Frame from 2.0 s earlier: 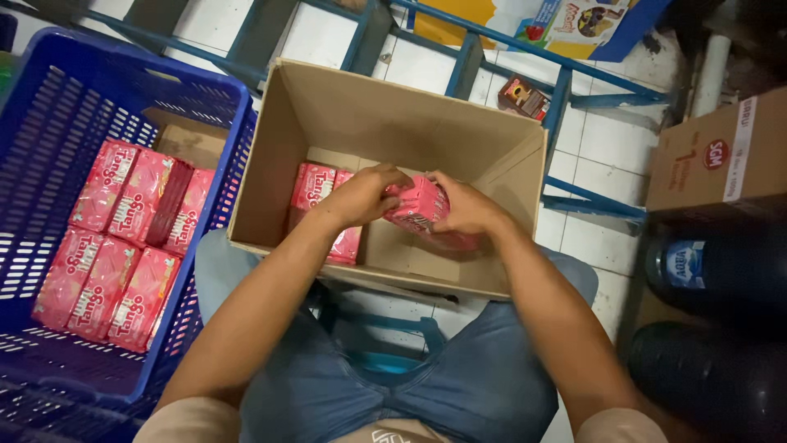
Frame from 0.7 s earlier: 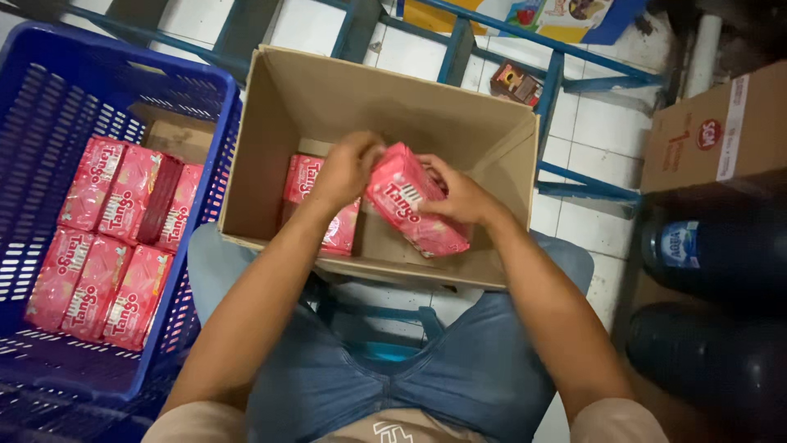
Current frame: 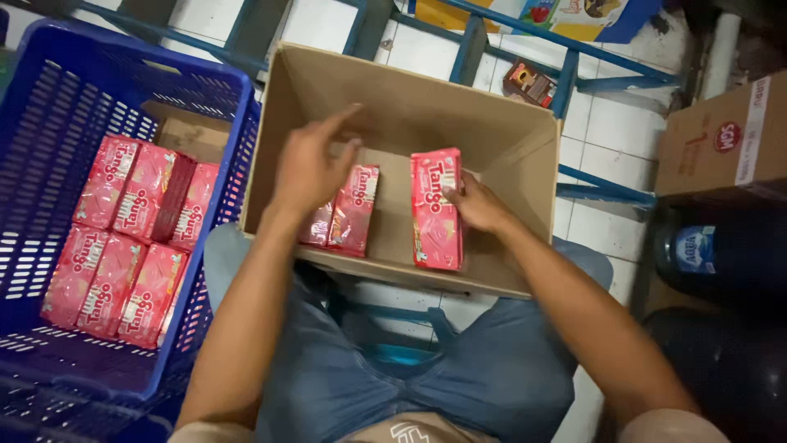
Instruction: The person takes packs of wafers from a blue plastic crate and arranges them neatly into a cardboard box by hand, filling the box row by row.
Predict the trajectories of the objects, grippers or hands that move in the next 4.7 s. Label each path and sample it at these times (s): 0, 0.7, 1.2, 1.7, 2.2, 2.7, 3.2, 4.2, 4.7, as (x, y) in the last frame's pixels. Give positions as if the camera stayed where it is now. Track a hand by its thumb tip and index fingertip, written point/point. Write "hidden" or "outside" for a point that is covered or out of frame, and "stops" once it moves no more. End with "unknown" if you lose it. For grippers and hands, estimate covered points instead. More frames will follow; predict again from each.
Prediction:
stack of pink Tango wafer packs: (437, 209) (394, 217) (386, 214) (379, 215) stops
stack of pink Tango wafer packs: (153, 192) (153, 192) (153, 192) (153, 192) (153, 192) (144, 189) (142, 182) (335, 147) (435, 194)
left hand: (354, 147)/(357, 109) (261, 159)/(261, 127) (261, 162)/(263, 124) (207, 174)/(201, 154) (200, 250)/(201, 252) (150, 220)/(120, 199) (157, 202)/(107, 180) (327, 164)/(353, 152) (349, 164)/(364, 97)
right hand: (439, 189)/(450, 174) (402, 194)/(407, 196) (367, 216)/(402, 195) (361, 200)/(388, 183) (248, 274)/(256, 217) (252, 264)/(258, 233) (249, 261)/(253, 231) (382, 196)/(386, 109) (431, 194)/(441, 167)

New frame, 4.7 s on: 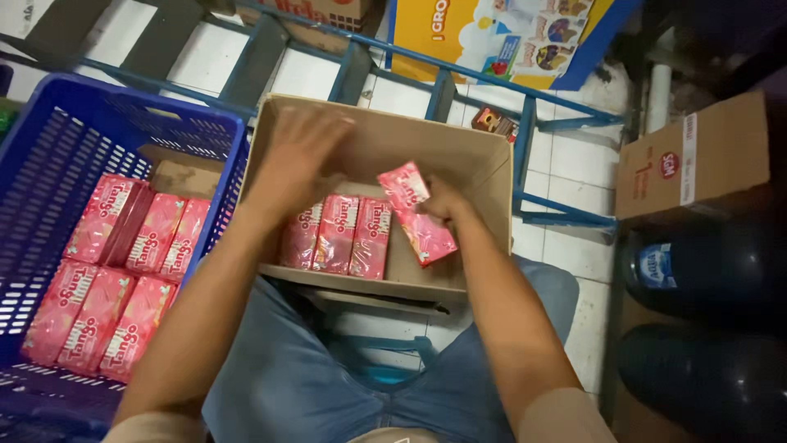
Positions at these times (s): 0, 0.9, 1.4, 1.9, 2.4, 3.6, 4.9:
stack of pink Tango wafer packs: (417, 214) (399, 246) (401, 241) (403, 236) (403, 236) (405, 238) hidden
left hand: (339, 181)/(351, 124) (297, 179)/(281, 139) (301, 177)/(285, 142) (321, 225)/(308, 173) (322, 254)/(325, 230) (321, 267)/(317, 240) (117, 229)/(72, 215)
right hand: (414, 214)/(421, 190) (401, 240)/(416, 232) (404, 238)/(422, 229) (377, 203)/(379, 185) (377, 210)/(374, 196) (408, 214)/(412, 216) unknown

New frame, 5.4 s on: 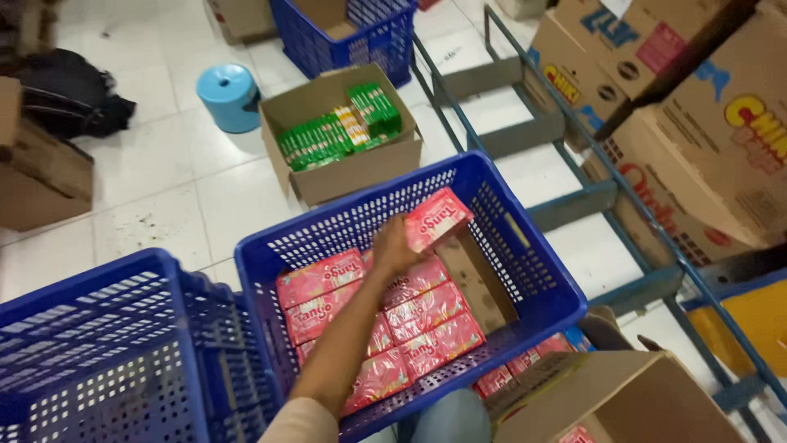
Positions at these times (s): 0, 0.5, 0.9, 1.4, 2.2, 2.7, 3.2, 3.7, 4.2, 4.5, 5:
stack of pink Tango wafer packs: (428, 224) (637, 325) outside outside outside outside outside outside stops
left hand: (426, 259)/(408, 220) (603, 399)/(561, 297) outside outside outside outside outside outside (404, 406)/(395, 375) (368, 365)/(387, 344) (393, 362)/(391, 366)

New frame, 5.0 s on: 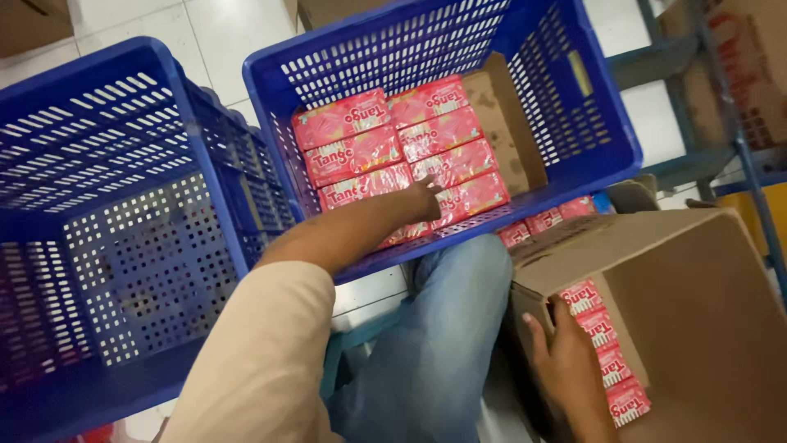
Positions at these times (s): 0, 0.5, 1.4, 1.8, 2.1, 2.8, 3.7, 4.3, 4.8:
stack of pink Tango wafer packs: (400, 230) (389, 235) (386, 252) outside outside outside outside outside outside
left hand: (427, 213)/(425, 217) (396, 228)/(417, 218) (384, 221)/(427, 222) (610, 400)/outside outside outside outside outside outside
right hand: (527, 320)/(544, 303) (527, 322)/(540, 305) (526, 331)/(558, 302) (577, 423)/(750, 377) outside outside outside outside outside

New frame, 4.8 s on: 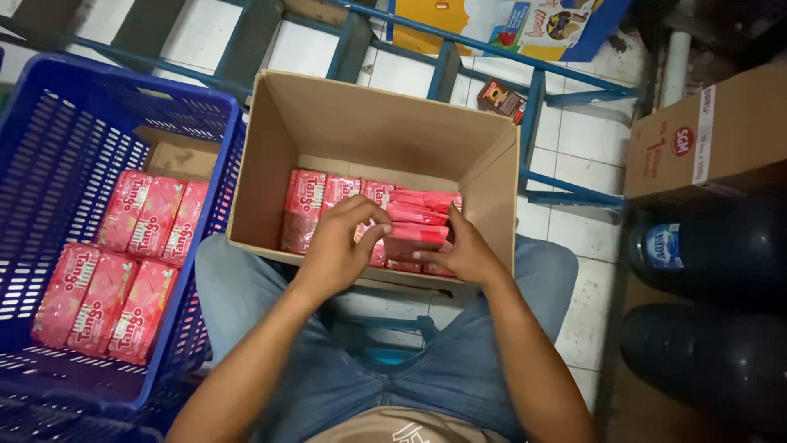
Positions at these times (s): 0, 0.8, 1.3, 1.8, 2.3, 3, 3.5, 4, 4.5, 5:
stack of pink Tango wafer packs: (418, 224) (417, 225) (464, 166) (439, 172) (444, 180) (446, 183) (447, 181) (442, 182) (436, 177) (433, 174)
left hand: (388, 228)/(390, 227) (411, 228)/(413, 228) (378, 217)/(364, 186) (376, 198)/(368, 189) (364, 195)/(361, 187) (363, 177)/(366, 174) (374, 191)/(378, 175) (358, 192)/(357, 179) (350, 202)/(357, 193) (343, 199)/(332, 181)
right hand: (418, 258)/(428, 208) (410, 260)/(433, 199) (480, 190)/(484, 166) (470, 180)/(455, 163) (477, 187)/(462, 168) (477, 189)/(463, 172) (481, 184)/(460, 170) (474, 187)/(456, 171) (462, 192)/(438, 168) (468, 180)/(450, 160)

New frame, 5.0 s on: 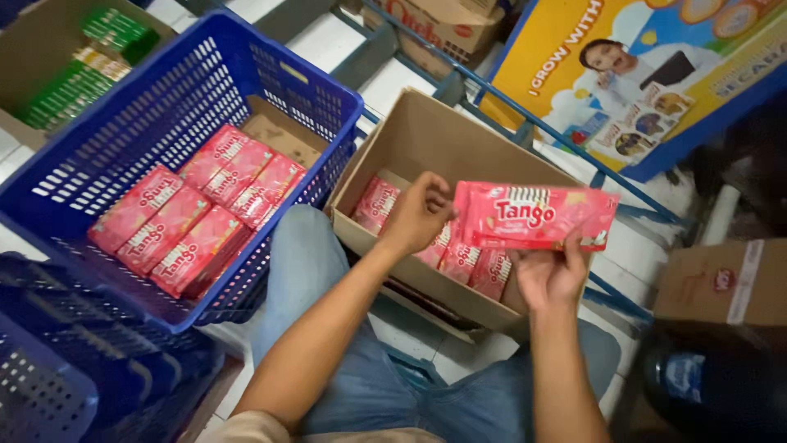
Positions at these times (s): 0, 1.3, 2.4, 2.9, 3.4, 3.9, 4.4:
stack of pink Tango wafer packs: (534, 217) (403, 156) (384, 153) (384, 153) (384, 153) (384, 153) hidden
stack of pink Tango wafer packs: (198, 251) (198, 251) (198, 251) (198, 251) (204, 255) (181, 145) (433, 140)
left hand: (452, 209)/(449, 190) (365, 171)/(367, 139) (213, 209)/(205, 200) (201, 251)/(192, 239) (233, 256)/(193, 234) (205, 184)/(144, 148) (418, 189)/(400, 112)
right hand: (578, 229)/(557, 209) (393, 168)/(419, 149) (310, 225)/(340, 186) (316, 233)/(344, 191) (318, 228)/(346, 192) (327, 217)/(339, 190) (446, 170)/(470, 136)

